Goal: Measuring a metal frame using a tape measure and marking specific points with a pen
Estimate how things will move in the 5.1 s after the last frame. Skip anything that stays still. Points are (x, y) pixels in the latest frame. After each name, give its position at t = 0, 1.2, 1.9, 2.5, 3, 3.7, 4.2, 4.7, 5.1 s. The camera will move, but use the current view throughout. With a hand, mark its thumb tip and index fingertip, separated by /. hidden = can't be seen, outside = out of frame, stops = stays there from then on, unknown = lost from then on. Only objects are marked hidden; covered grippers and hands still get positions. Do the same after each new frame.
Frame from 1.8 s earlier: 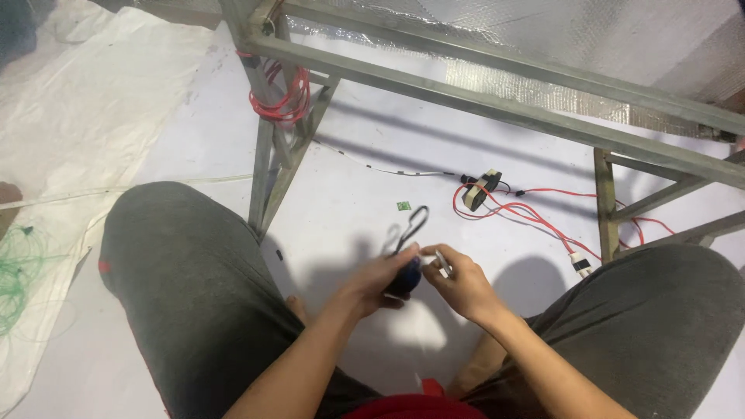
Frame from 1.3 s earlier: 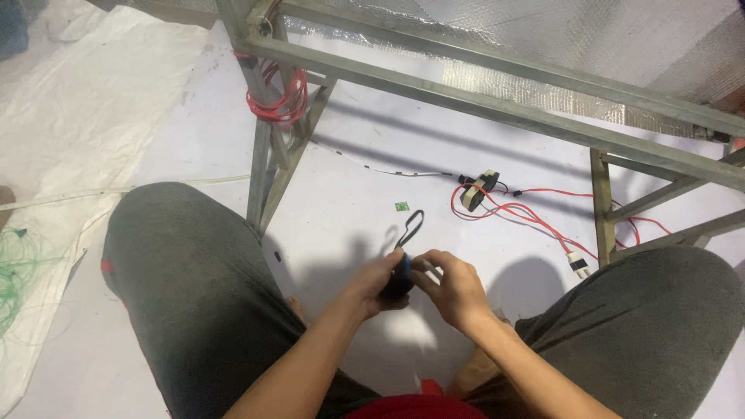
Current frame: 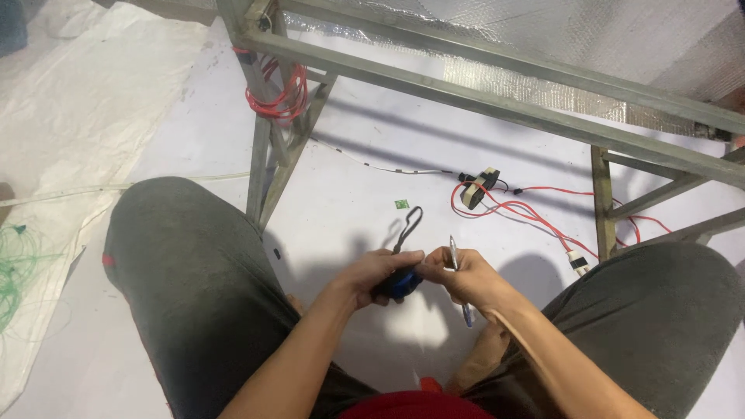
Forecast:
black and blue tape measure: (399, 283) (394, 278) (411, 260) (414, 271) (408, 273) (408, 226) (423, 231) (427, 229) (456, 211)
silver pen: (460, 279) (426, 271) (481, 215) (470, 200) (470, 202) (546, 201) (522, 192) (516, 197) (549, 201)
left hand: (427, 253)/(411, 274) (415, 254)/(401, 268) (408, 229)/(423, 230) (425, 243)/(439, 243) (431, 244)/(429, 244) (424, 198)/(424, 198) (429, 203)/(438, 208) (435, 208)/(439, 211) (466, 204)/(460, 198)
right hand: (420, 271)/(427, 273) (427, 277)/(424, 275) (473, 226)/(466, 211) (455, 210)/(453, 206) (455, 214)/(456, 213) (493, 188)/(490, 165) (477, 198)/(478, 170) (478, 203)/(479, 195) (518, 202)/(523, 196)

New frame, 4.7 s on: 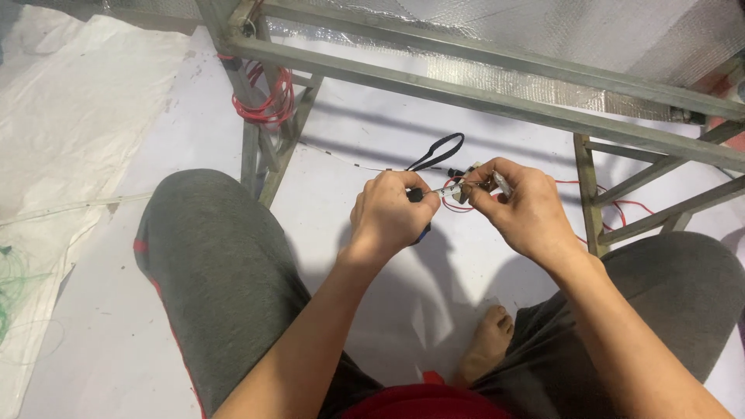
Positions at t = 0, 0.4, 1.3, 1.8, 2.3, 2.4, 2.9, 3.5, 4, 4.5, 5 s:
black and blue tape measure: (419, 221) (446, 203) (485, 134) (472, 131) (464, 134) (465, 134) (458, 133) (387, 117) (306, 105) (210, 90) (195, 68)
silver pen: (503, 185) (534, 188) outside outside outside outside outside outside hidden hidden hidden
left hand: (426, 200)/(429, 203) (455, 194)/(449, 190) (536, 123)/(528, 123) (528, 116)/(514, 117) (522, 117)/(505, 120) (524, 116)/(505, 118) (517, 117)/(499, 119) (439, 101)/(428, 99) (359, 86)/(346, 85) (256, 76)/(249, 71) (230, 62)/(205, 55)
right hand: (467, 193)/(467, 185) (505, 190)/(509, 184) outside outside outside outside outside outside outside (488, 310)/(498, 308) (493, 315)/(507, 314)

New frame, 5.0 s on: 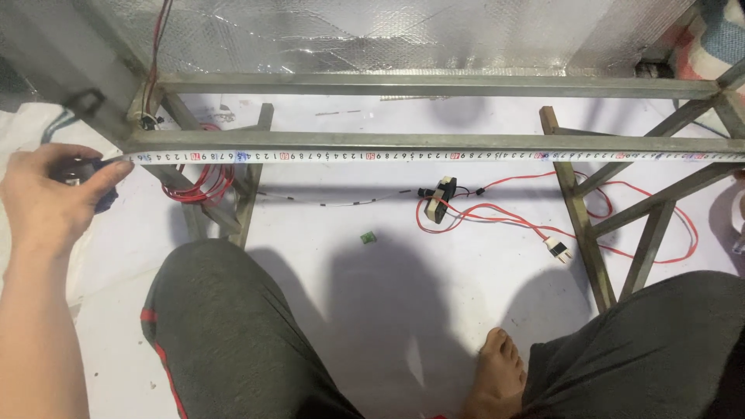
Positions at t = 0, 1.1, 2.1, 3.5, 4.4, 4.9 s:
black and blue tape measure: (84, 183) (82, 176) (91, 172) (104, 176) (79, 203) outside
left hand: (129, 161)/(99, 159) (122, 154)/(97, 158) (129, 146)/(97, 153) (127, 152)/(110, 145) (105, 175)/(95, 171) outside
right hand: (486, 346)/(499, 342) (483, 347)/(501, 338) (487, 338)/(500, 337) (485, 350)/(500, 342) (487, 348)/(501, 342) (561, 334)/(548, 335)

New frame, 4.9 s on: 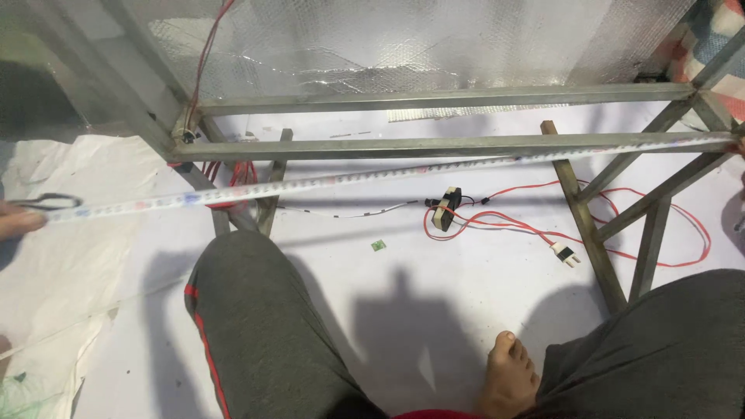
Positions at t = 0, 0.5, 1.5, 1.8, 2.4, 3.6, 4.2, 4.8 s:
black and blue tape measure: (6, 247) (153, 272) (445, 322) (483, 336) (513, 383) (490, 353) (488, 344) (479, 332)
silver pen: hidden hidden (543, 259) (525, 260) (548, 266) (526, 306) (516, 300) (508, 295)
left hand: (47, 215)/(41, 219) (513, 328)/(504, 348) (449, 271)/(453, 286) (474, 283)/(479, 297) (504, 324)/(509, 338) (487, 315)/(499, 317) (478, 306)/(484, 311) (471, 295)/(475, 296)
right hand: (572, 336)/(559, 339) (680, 41)/(661, 66) (523, 205)/(498, 211) (509, 196)/(483, 211) (526, 216)/(508, 220) (480, 269)/(464, 280) (467, 266)/(459, 281) (461, 264)/(446, 272)

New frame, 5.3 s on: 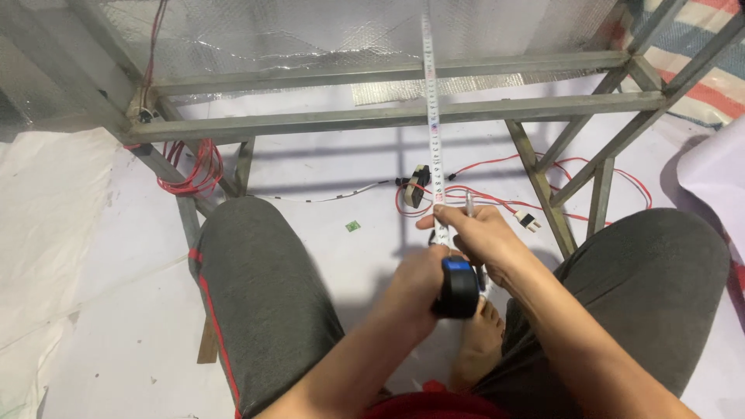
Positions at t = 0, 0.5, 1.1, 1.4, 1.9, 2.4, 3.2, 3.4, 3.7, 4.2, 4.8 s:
black and blue tape measure: (458, 287) (467, 303) (474, 320) (462, 295) (475, 316) (489, 331) (472, 269) (472, 257) (479, 260) (489, 262) (502, 269)
silver pen: (475, 239) (477, 237) (478, 236) (472, 242) (479, 227) (469, 182) (466, 173) (466, 172) (463, 122) (458, 45) (463, 65)
left hand: (455, 262)/(461, 265) (464, 274)/(479, 276) (457, 286)/(481, 284) (455, 266)/(457, 267) (461, 286)/(479, 281) (472, 297)/(491, 292) (466, 226)/(480, 237) (468, 221)/(482, 234) (474, 222)/(491, 237) (479, 237)/(477, 235) (476, 235)/(489, 226)
right hand: (434, 208)/(423, 223) (437, 211)/(434, 229) (441, 198)/(426, 218) (434, 224)/(419, 243) (442, 185)/(427, 209) (443, 168)/(453, 129) (439, 173)/(443, 141) (435, 177)/(437, 145) (448, 152)/(450, 131) (442, 59)/(435, 45) (426, 62)/(428, 66)

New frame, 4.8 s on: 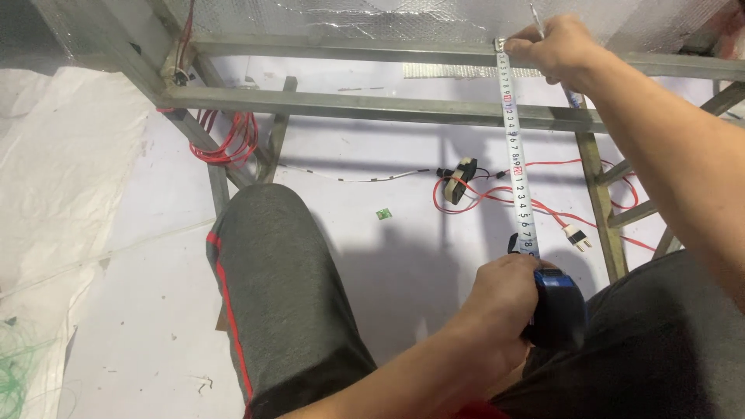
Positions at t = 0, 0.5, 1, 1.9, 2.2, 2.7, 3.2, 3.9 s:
black and blue tape measure: (556, 308) (557, 309) (556, 308) (554, 309) (552, 310) (550, 308) (548, 307) (532, 222)
left hand: (541, 274)/(559, 266) (544, 271)/(558, 266) (539, 267)/(556, 266) (536, 269)/(557, 265) (541, 269)/(560, 265) (534, 270)/(557, 268) (541, 268)/(558, 262) (528, 187)/(533, 189)

